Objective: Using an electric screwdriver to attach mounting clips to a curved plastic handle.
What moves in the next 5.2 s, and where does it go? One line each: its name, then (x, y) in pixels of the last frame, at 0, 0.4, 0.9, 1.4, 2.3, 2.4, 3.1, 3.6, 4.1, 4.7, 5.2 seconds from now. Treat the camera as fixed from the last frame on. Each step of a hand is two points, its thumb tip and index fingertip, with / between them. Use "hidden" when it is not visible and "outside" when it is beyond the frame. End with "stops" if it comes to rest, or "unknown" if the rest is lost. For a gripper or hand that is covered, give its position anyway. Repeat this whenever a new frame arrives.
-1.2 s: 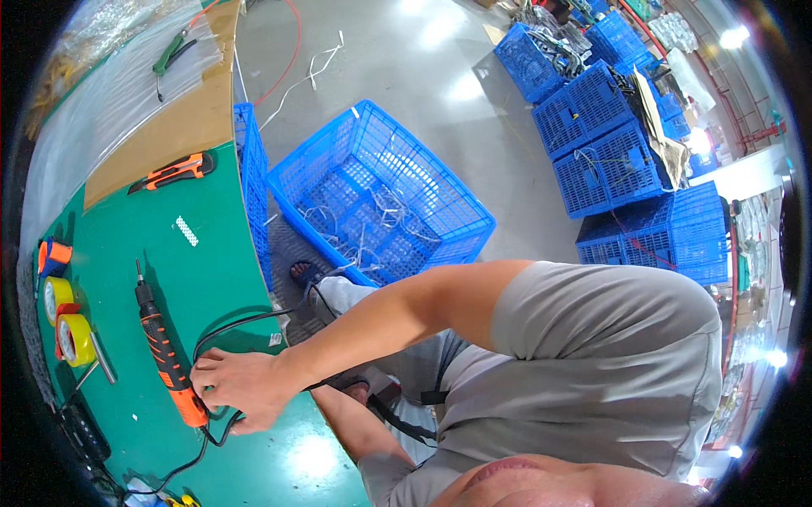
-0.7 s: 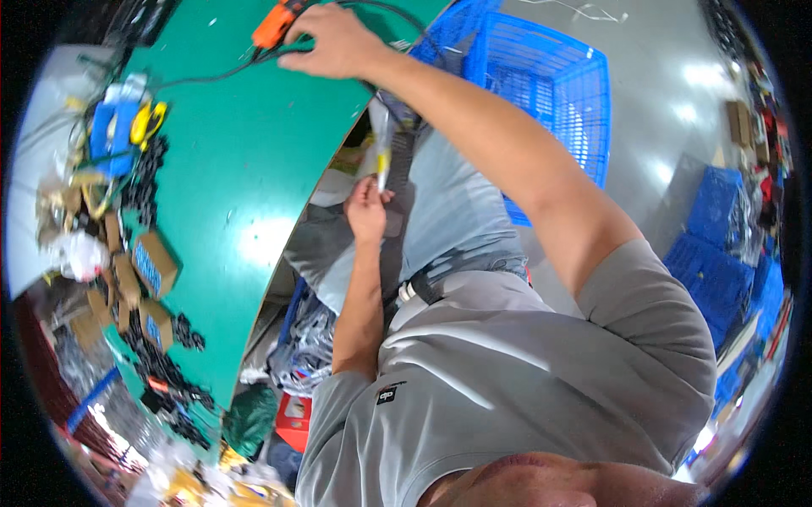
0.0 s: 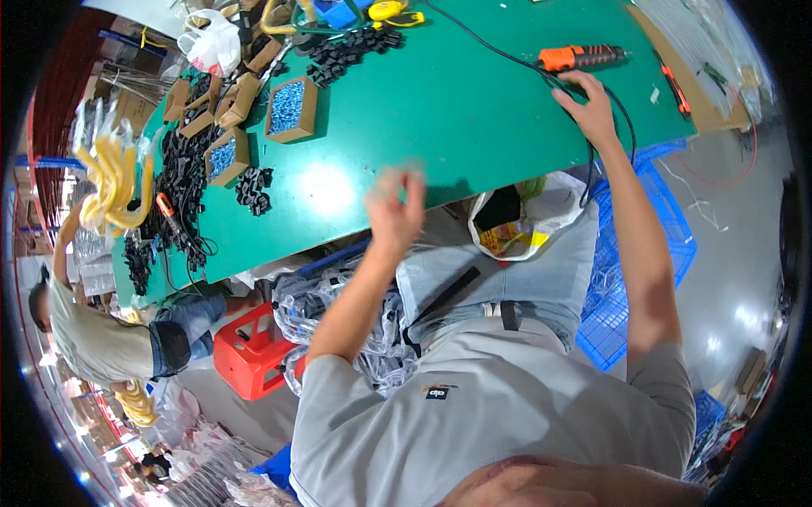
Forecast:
handful of black plastic clips: (340, 56) (340, 56) (340, 56) (368, 51) (448, 70) (460, 72) (476, 79) (460, 96) (497, 145) (543, 192) hidden
left hand: (421, 172)/(417, 162) (353, 71)/(314, 71) (340, 43)/(320, 42) (383, 45)/(358, 36) (454, 74)/(447, 59) (467, 71)/(455, 55) (487, 77)/(480, 62) (468, 104)/(465, 79) (497, 147)/(497, 123) (541, 206)/(548, 183) (490, 76)/(478, 50)

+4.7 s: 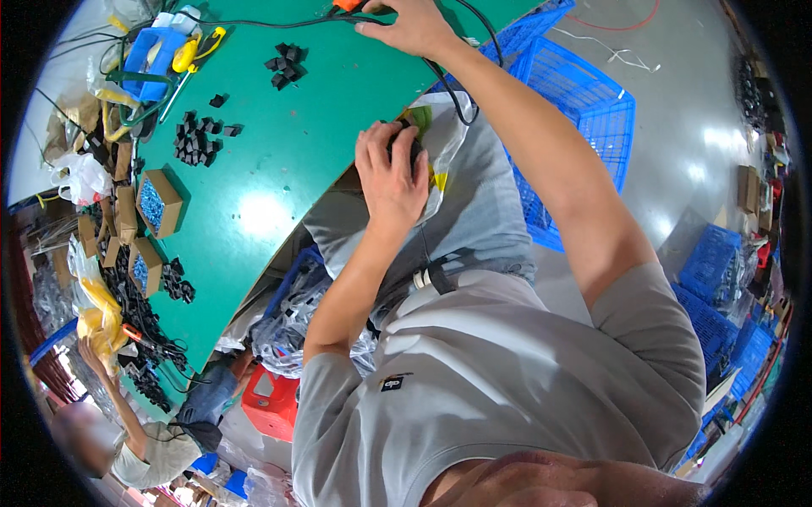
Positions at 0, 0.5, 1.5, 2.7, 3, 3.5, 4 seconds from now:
small cluster of black plastic clips: (284, 65) (290, 56) (408, 133) hidden hidden hidden hidden
pile of black plastic clips: (197, 139) (197, 139) (197, 139) (197, 139) (203, 119) (267, 131) (375, 141)
left hand: (421, 152)/(412, 127) (308, 50)/(284, 34) (435, 153)/(437, 130) (261, 117)/(200, 104) (228, 106)/(197, 104) (291, 124)/(270, 110) (406, 150)/(387, 122)

